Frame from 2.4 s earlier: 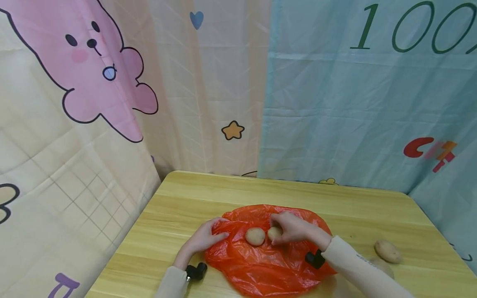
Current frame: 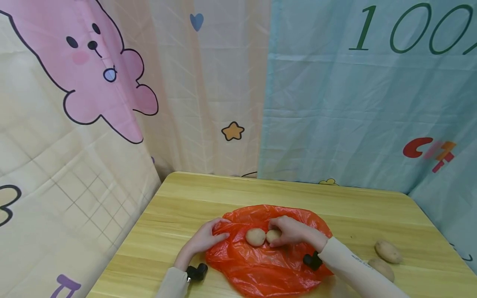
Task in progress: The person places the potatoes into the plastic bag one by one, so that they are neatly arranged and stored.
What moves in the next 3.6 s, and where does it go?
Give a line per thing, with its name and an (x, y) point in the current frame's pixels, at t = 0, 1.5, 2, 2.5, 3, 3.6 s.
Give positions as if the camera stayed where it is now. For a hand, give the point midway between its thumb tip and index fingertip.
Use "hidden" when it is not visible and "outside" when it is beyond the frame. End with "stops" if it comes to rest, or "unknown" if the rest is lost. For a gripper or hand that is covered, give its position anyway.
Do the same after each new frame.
right hand: (268, 241) (270, 233) (275, 224) (290, 210) (312, 204) (347, 206)

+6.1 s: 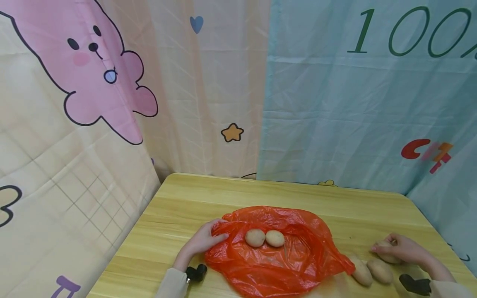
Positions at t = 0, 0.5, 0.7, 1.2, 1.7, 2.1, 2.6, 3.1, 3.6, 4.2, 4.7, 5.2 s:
brown oval potato: hidden hidden hidden (382, 244) (376, 236) (368, 230) (359, 226) (351, 225) (336, 224) (318, 222) (306, 222) (297, 229)

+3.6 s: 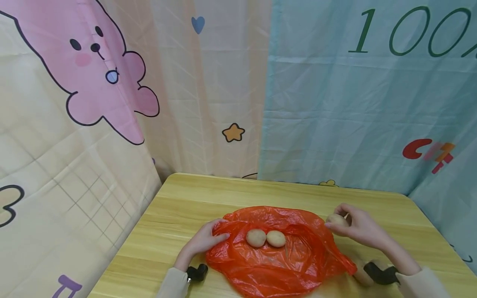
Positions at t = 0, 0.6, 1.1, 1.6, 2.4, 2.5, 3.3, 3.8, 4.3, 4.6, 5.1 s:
brown oval potato: (338, 223) (319, 222) (307, 222) (298, 229) (295, 237) stops
right hand: (330, 223) (313, 225) (300, 226) (292, 234) (289, 241) (289, 242) (289, 244) (289, 244) (290, 244) (291, 242) (294, 237)

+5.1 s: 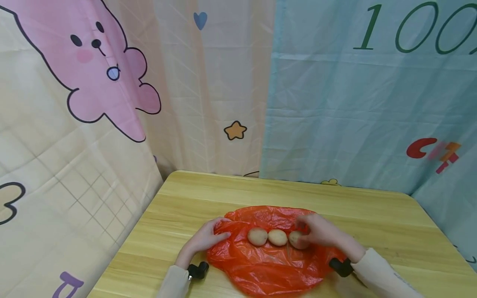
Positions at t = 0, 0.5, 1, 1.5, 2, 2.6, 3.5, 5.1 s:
right hand: (296, 237) (302, 229) (321, 225) (343, 231) (353, 249) (357, 264) (360, 272) unknown

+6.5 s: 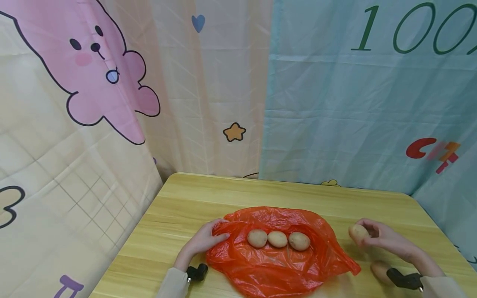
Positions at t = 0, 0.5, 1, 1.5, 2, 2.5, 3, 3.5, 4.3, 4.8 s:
pale oblong potato: (360, 236) (357, 229) (350, 224) (340, 224) (333, 224) (319, 225) (310, 221) (298, 220) (277, 235) (272, 242)
right hand: (357, 237) (353, 229) (346, 224) (336, 225) (329, 226) (315, 228) (306, 224) (294, 224) (274, 239) (270, 246)

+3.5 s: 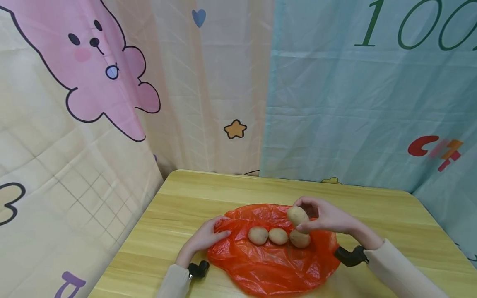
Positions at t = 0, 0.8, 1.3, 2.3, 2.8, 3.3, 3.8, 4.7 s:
pale oblong potato: (299, 218) (278, 233) (273, 240) (271, 247) stops
right hand: (295, 222) (275, 236) (271, 243) (268, 250) stops

